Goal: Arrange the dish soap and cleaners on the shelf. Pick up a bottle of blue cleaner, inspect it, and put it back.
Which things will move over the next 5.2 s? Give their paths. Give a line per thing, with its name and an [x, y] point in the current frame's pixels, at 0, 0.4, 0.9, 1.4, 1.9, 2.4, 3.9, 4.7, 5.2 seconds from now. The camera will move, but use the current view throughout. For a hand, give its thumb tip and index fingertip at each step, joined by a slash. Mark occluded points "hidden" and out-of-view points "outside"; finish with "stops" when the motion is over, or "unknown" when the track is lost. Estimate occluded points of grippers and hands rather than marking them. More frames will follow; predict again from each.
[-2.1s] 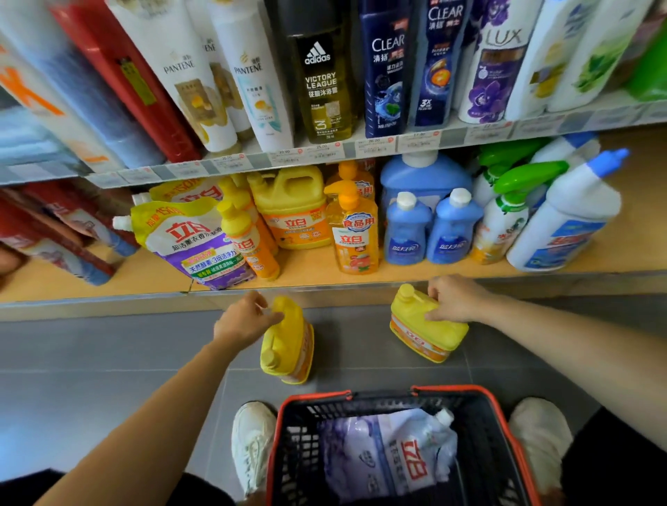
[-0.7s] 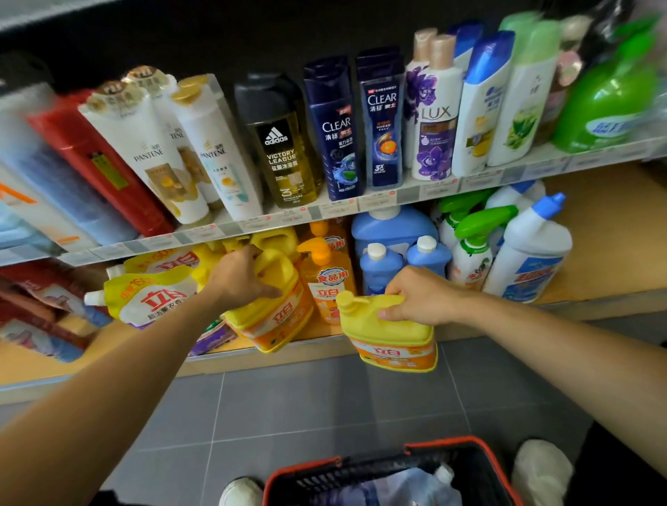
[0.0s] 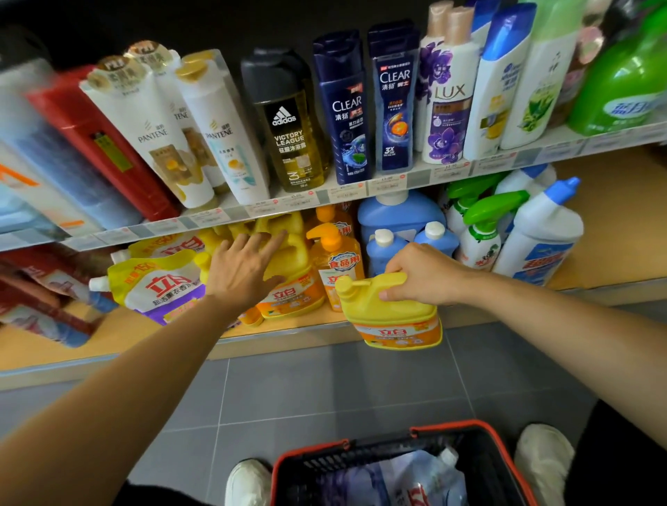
yellow dish soap jug: [289, 280] [271, 232] stops
yellow dish soap jug: [392, 313] [384, 317] [333, 305] [269, 297] [278, 289] stops
small blue cleaner bottle: [384, 252] [384, 252] [384, 252] [384, 252] [384, 252] [384, 252] [401, 320] [405, 376] [394, 347]
left hand: [282, 282]/[275, 232] [268, 286]/[268, 231] [306, 325]/[282, 278] [274, 308]/[239, 295] [280, 299]/[243, 294] [305, 288]/[244, 297] [407, 370]/[376, 320] [393, 410]/[395, 370] [392, 382]/[371, 334]
right hand: [376, 293]/[399, 289] [370, 298]/[401, 294] [322, 273]/[341, 277] [258, 272]/[274, 272] [298, 265]/[281, 239] [340, 260]/[319, 217] [415, 260]/[436, 273] [427, 326]/[417, 311] [419, 311]/[421, 303]

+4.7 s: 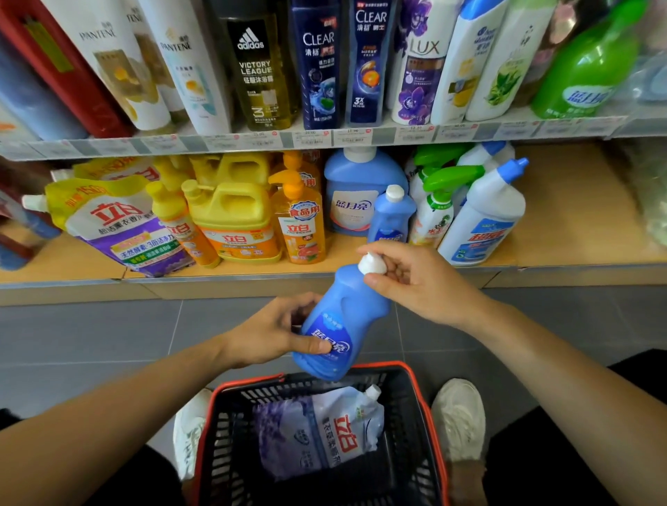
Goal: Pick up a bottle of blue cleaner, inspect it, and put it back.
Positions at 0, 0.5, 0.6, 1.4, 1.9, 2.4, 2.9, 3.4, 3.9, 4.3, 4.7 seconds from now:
small blue cleaner bottle: [342, 318] [336, 293] [336, 291] [343, 295] [333, 276] [327, 273] [344, 292] [341, 288] [319, 271] [322, 270] [341, 266]
left hand: [327, 348]/[335, 315] [330, 324]/[318, 280] [329, 322]/[318, 276] [339, 325]/[325, 282] [330, 296]/[333, 284] [311, 267]/[283, 230] [336, 326]/[334, 287] [334, 320]/[327, 277] [316, 301]/[308, 268] [317, 275]/[323, 260] [315, 279]/[322, 256]
right hand: [367, 275]/[361, 261] [362, 261]/[366, 255] [361, 257]/[368, 257] [367, 245]/[378, 258] [345, 284]/[343, 275] [343, 308]/[344, 268] [345, 286]/[348, 242] [363, 252]/[348, 244] [364, 259]/[359, 243] [345, 282]/[353, 262] [339, 286]/[353, 252]

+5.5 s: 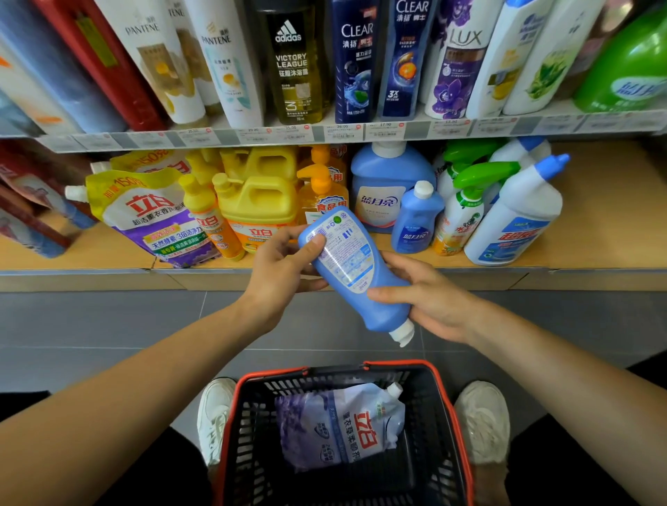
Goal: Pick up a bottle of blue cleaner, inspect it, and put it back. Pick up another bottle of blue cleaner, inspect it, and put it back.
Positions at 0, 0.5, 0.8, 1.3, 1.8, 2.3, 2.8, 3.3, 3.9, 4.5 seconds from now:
small blue cleaner bottle: [354, 269] [358, 248] [367, 256] [347, 279] [332, 294] [344, 309] [339, 314] stops
small blue cleaner bottle: [417, 218] [417, 218] [417, 218] [417, 218] [417, 218] [416, 216] [404, 229] [377, 291] [369, 267] [350, 234]
left hand: [319, 239]/[317, 238] [321, 248]/[319, 235] [325, 256]/[325, 276] [361, 268]/[360, 235] [339, 288]/[329, 275] [343, 311]/[336, 296] [404, 264]/[386, 233] [370, 289]/[384, 279] [370, 295]/[358, 262] [347, 238]/[345, 223]
right hand: [367, 293]/[357, 259] [401, 240]/[384, 228] [384, 260]/[389, 227] [349, 281]/[355, 251] [417, 209]/[429, 176] [420, 216]/[424, 211] [420, 208]/[418, 195] [400, 218]/[390, 204] [378, 225]/[386, 226] [362, 296]/[359, 260]

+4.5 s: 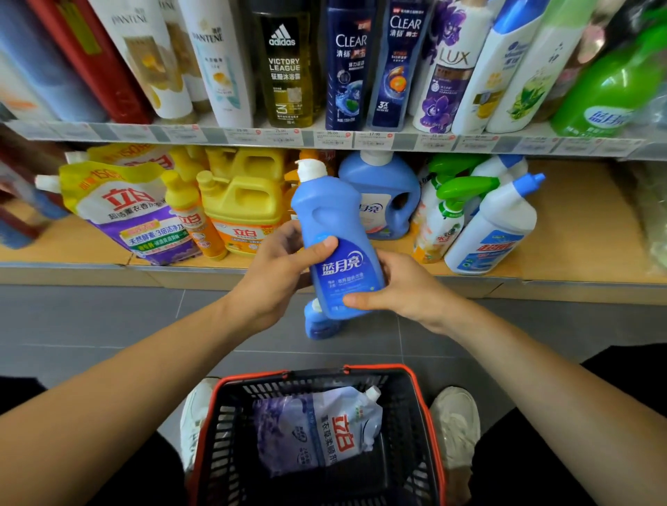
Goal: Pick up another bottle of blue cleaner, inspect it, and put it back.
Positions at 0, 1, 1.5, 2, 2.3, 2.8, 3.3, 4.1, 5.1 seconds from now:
small blue cleaner bottle: [337, 244] [352, 260] [354, 269] [351, 260] [331, 239] [328, 234] [327, 224] [340, 249] [372, 307]
left hand: [333, 245]/[331, 229] [335, 285]/[340, 238] [347, 299]/[343, 242] [344, 289]/[340, 245] [332, 269]/[322, 228] [325, 249]/[314, 218] [305, 232]/[277, 176] [337, 273]/[330, 233] [321, 227]/[318, 180]
right hand: [345, 303]/[344, 266] [351, 269]/[358, 212] [348, 277]/[356, 228] [362, 234]/[358, 217] [361, 246]/[349, 219] [351, 263]/[358, 225] [364, 252]/[371, 213] [368, 218]/[373, 188] [370, 314]/[368, 287]

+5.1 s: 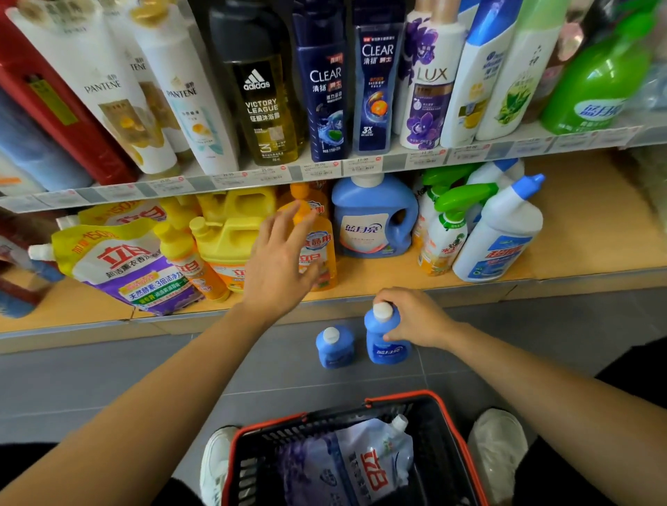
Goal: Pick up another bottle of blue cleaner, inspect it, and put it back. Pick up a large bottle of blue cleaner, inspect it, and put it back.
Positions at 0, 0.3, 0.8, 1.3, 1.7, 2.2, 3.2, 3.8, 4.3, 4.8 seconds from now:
large blue detergent bottle: [373, 216] [373, 216] [373, 216] [366, 218] [365, 225] [391, 249] [369, 457] [391, 434] [397, 441] [385, 443]
left hand: [321, 260]/[312, 213] [316, 268]/[308, 223] [301, 266]/[299, 224] [308, 263]/[305, 210] [313, 273]/[305, 213] [312, 249]/[315, 229] [308, 299]/[291, 257] [320, 314]/[316, 300] [329, 305]/[320, 272] [317, 276]/[285, 246]
right hand: [384, 341]/[378, 314] [386, 346]/[381, 323] [371, 262]/[390, 236] [388, 246]/[398, 243] [363, 241]/[370, 242] [386, 253]/[398, 255] [358, 363]/[393, 358] [370, 367]/[416, 363] [368, 362]/[405, 358] [356, 363]/[400, 369]

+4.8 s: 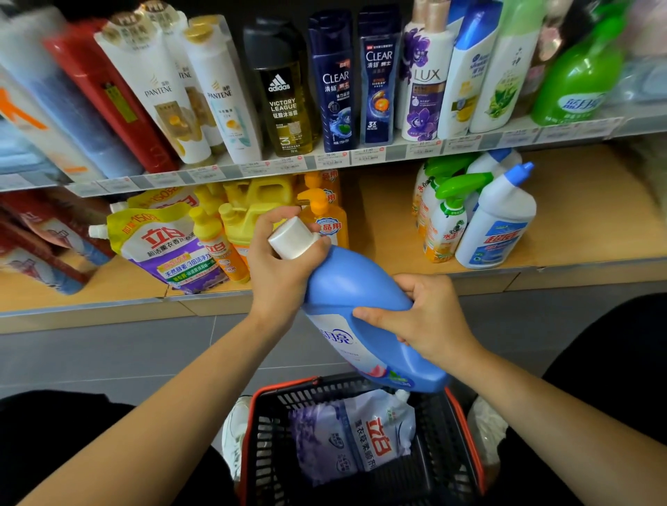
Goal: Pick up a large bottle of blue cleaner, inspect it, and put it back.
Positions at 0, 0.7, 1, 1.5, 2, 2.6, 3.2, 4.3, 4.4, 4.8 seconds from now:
large blue detergent bottle: [364, 311] [365, 310] [369, 314] [374, 291] [335, 300] [276, 294] [255, 284] [285, 293] [301, 298] [361, 317]
left hand: [326, 240]/[301, 216] [327, 238]/[316, 218] [322, 233]/[310, 213] [366, 303]/[360, 291] [344, 307]/[345, 289] [266, 264]/[259, 270] [247, 263]/[233, 273] [295, 301]/[283, 296] [309, 309]/[300, 303] [344, 298]/[348, 278]
right hand: [357, 310]/[393, 317] [365, 300]/[391, 306] [354, 308]/[387, 312] [371, 276]/[368, 291] [349, 300]/[336, 279] [325, 337]/[317, 280] [313, 328]/[307, 310] [317, 323]/[316, 293] [312, 331]/[318, 300] [354, 320]/[352, 300]

